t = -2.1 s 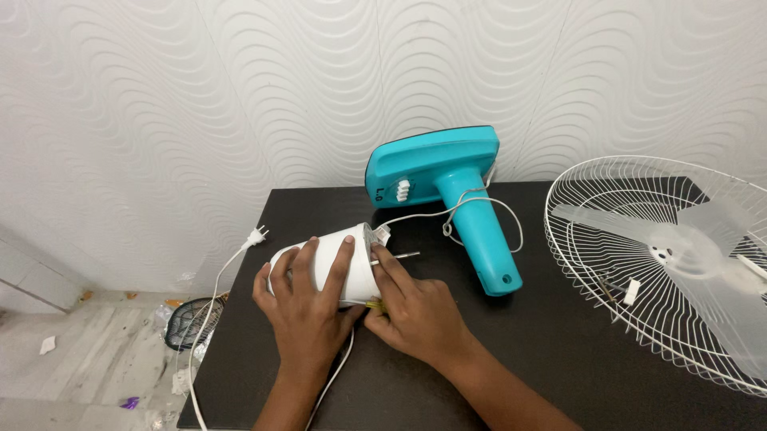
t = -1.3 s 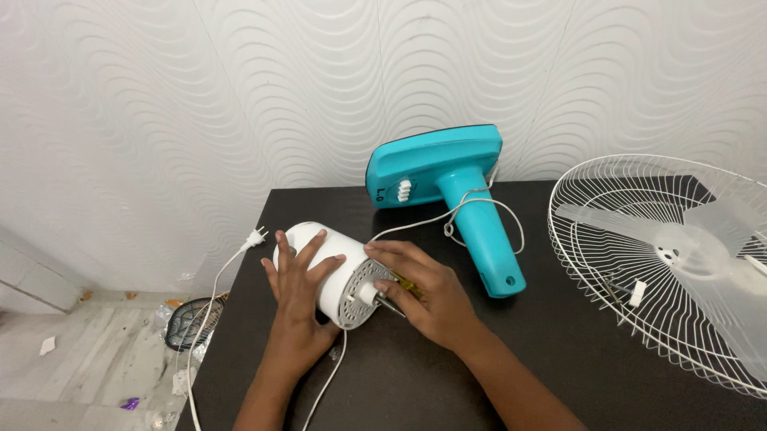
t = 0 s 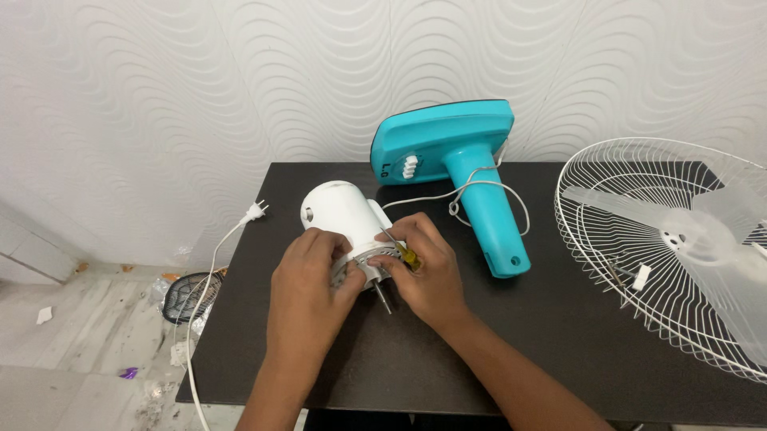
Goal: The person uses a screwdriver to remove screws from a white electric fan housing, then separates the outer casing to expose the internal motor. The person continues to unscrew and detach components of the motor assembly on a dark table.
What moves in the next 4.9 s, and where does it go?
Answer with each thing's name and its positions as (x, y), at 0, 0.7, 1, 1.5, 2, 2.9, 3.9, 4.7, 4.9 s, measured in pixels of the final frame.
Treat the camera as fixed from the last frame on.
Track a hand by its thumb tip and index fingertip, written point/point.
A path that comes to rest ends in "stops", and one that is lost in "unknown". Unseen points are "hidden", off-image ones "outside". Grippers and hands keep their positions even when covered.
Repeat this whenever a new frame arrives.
white motor housing: (340, 218) (342, 213) (320, 220) (321, 231) (316, 235) stops
round white perforated cover: (366, 266) (366, 259) (364, 260) (364, 265) (363, 261) (365, 261) (375, 268) (400, 290) (407, 285)
yellow-handled screwdriver: (404, 251) (399, 243) (402, 242) (402, 247) hidden hidden (418, 248) (432, 242) (441, 237)
metal fan motor assembly: hidden hidden hidden hidden hidden (365, 245) (363, 249) (355, 256) (353, 257)
left hand: (355, 266)/(343, 253) (359, 274)/(344, 256) (359, 272)/(345, 261) (310, 289)/(342, 240) (351, 297)/(351, 225) (348, 293)/(344, 228) (337, 295)/(338, 227) stops
right hand: (369, 262)/(381, 239) (368, 263)/(387, 249) (368, 263)/(375, 241) (366, 258)/(367, 230) (352, 303)/(367, 224) (355, 301)/(380, 226) (394, 261)/(385, 252) (408, 249)/(396, 255) (415, 244)/(402, 249)

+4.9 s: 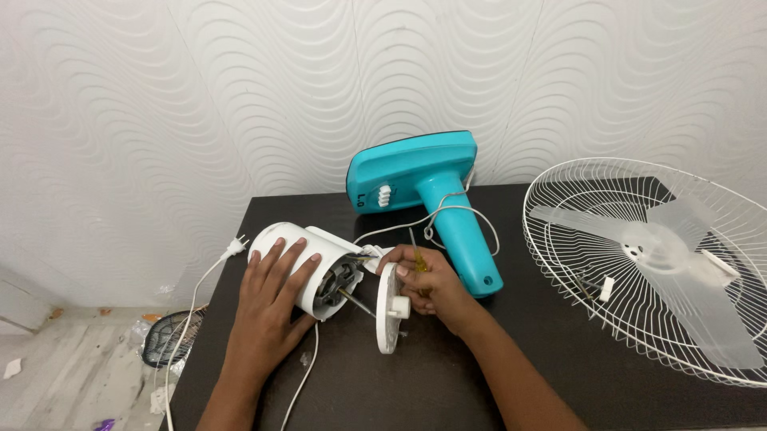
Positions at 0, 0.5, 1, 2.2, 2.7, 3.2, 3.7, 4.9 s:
white motor housing: (297, 263) (298, 264) (296, 264) (312, 269) (313, 272) stops
round white perforated cover: (389, 308) (407, 285) (627, 226) (609, 253) stops
yellow-handled screwdriver: (419, 260) (459, 253) (682, 257) (399, 315) (398, 311) (398, 312) (420, 299) (422, 293)
metal fan motor assembly: (337, 284) (340, 283) (333, 284) (362, 282) (357, 284) (356, 287) (369, 282) (368, 286)
left hand: (321, 317)/(318, 255) (321, 315)/(318, 254) (319, 323)/(314, 253) (368, 322)/(371, 271) (360, 320)/(274, 245) (354, 322)/(267, 246) (293, 288)/(250, 254) (280, 283)/(263, 259)
right hand: (395, 267)/(384, 273) (432, 252)/(419, 254) (642, 258)/(650, 246) (376, 319)/(381, 297) (377, 307)/(377, 300) (382, 306)/(380, 303) (401, 291)/(386, 294) (402, 286)/(390, 300)

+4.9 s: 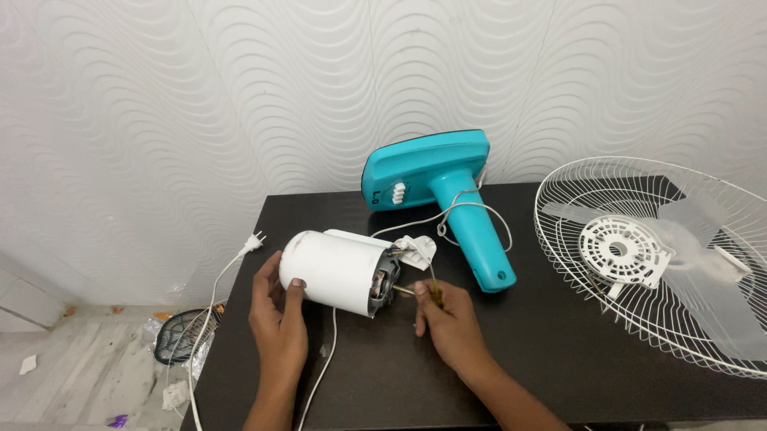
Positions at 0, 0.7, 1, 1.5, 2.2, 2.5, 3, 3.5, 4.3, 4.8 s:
white motor housing: (333, 271) (290, 274) (290, 270) (293, 270) (284, 235) (293, 231) stops
yellow-handled screwdriver: (435, 289) (459, 280) (466, 273) (455, 279) (455, 285) (454, 285) (454, 286) (443, 298) (461, 284) (433, 297)
left hand: (297, 278)/(280, 255) (252, 285)/(231, 268) (250, 276)/(232, 256) (330, 304)/(263, 245) (247, 241)/(245, 213) (293, 259)/(258, 213) (313, 269)/(306, 255) (379, 313)/(373, 247) (383, 320)/(349, 257) (360, 283)/(354, 271)
right hand: (416, 282)/(403, 296) (437, 274)/(424, 293) (444, 267)/(428, 287) (430, 289)/(427, 280) (434, 283)/(424, 284) (432, 286)/(425, 282) (426, 290)/(426, 282) (421, 294)/(420, 289) (424, 290)/(418, 276) (404, 321)/(408, 283)

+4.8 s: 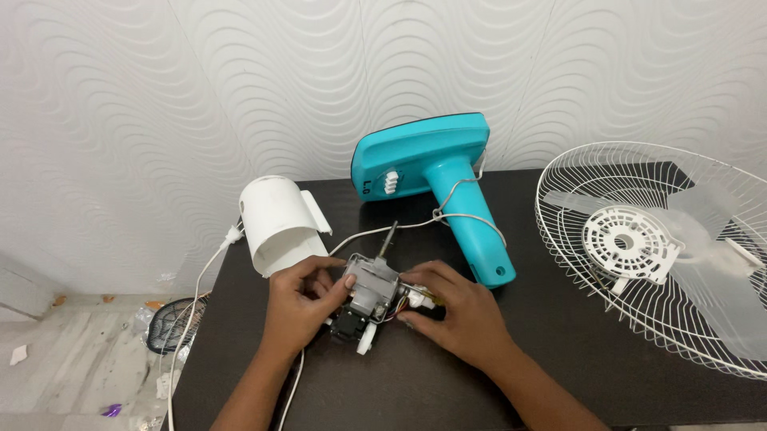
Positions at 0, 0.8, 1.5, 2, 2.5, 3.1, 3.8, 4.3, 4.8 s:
yellow-handled screwdriver: (429, 295) (447, 281) (456, 275) (456, 276) (428, 297) (428, 287) (431, 293) (449, 269) (452, 269)
metal fan motor assembly: (368, 291) (363, 285) (364, 281) (364, 280) (369, 283) (375, 289) (379, 283) (394, 294) (398, 298)
left hand: (351, 280)/(346, 267) (339, 263)/(342, 270) (336, 258)/(340, 270) (338, 259)/(340, 270) (363, 274)/(344, 275) (372, 275)/(339, 260) (350, 265)/(351, 289) (367, 296)/(359, 314) (390, 330)/(390, 270)
right hand: (399, 320)/(402, 280) (421, 284)/(426, 272) (438, 270)/(441, 268) (430, 282)/(431, 267) (397, 314)/(406, 283) (411, 289)/(408, 269) (409, 300)/(402, 272) (432, 277)/(421, 275) (439, 274)/(426, 277)

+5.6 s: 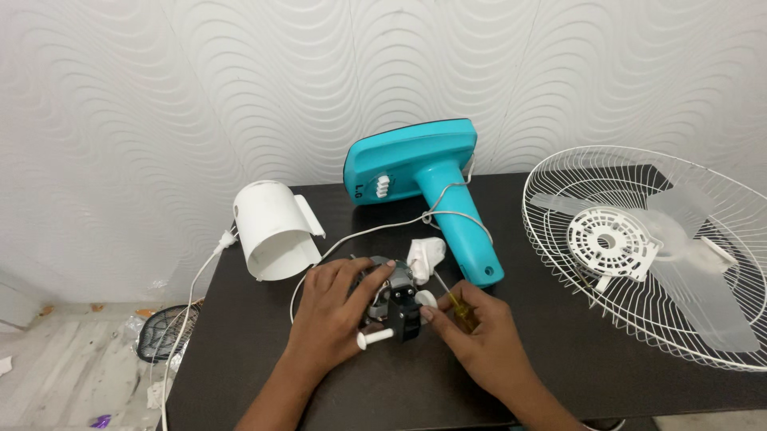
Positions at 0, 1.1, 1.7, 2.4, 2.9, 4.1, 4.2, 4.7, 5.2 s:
yellow-handled screwdriver: (455, 304) (458, 310) (452, 309) (435, 301) (435, 302) (434, 297) (431, 297) (436, 312) (448, 321)
left hand: (396, 326)/(390, 265) (379, 319)/(383, 256) (382, 319)/(387, 259) (384, 322)/(388, 262) (384, 322)/(388, 262) (384, 322)/(387, 261) (383, 322)/(386, 261) (345, 320)/(376, 261) (391, 336)/(383, 279)
right hand: (426, 313)/(438, 317) (438, 309)/(432, 295) (437, 302)/(438, 305) (433, 321)/(433, 293) (437, 306)/(440, 319) (430, 314)/(435, 294) (433, 315)/(428, 293) (426, 320)/(431, 311) (435, 317)/(430, 305)

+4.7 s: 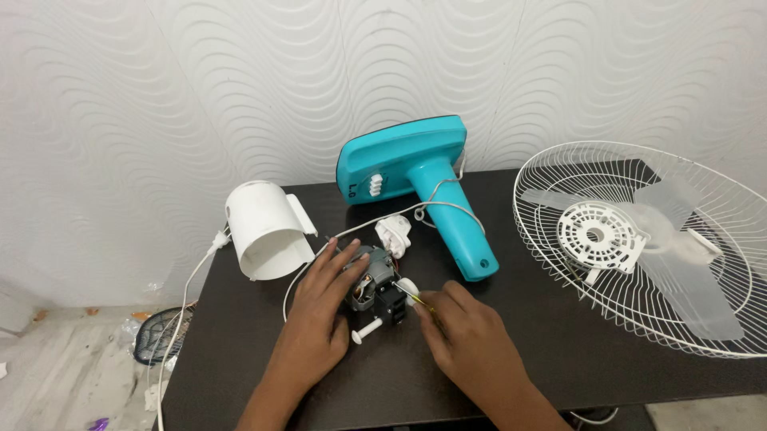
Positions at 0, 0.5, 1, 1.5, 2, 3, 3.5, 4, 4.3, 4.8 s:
yellow-handled screwdriver: (427, 306) (438, 315) (427, 311) (442, 321) (447, 304) (447, 294) (451, 297) (452, 295) stops
left hand: (337, 317)/(366, 257) (382, 331)/(373, 275) (405, 325)/(416, 340) (423, 301)/(438, 311) (434, 294)/(442, 306) (442, 288)/(445, 300) (442, 285)/(446, 293) (443, 284)/(449, 292) stops
right hand: (417, 315)/(421, 306) (426, 311)/(420, 300) (439, 311)/(425, 292) (433, 326)/(434, 293) (456, 330)/(454, 310) (465, 319)/(458, 307) (467, 316)/(461, 296) (471, 316)/(468, 296) (476, 311)/(474, 290) (482, 311)/(473, 295)

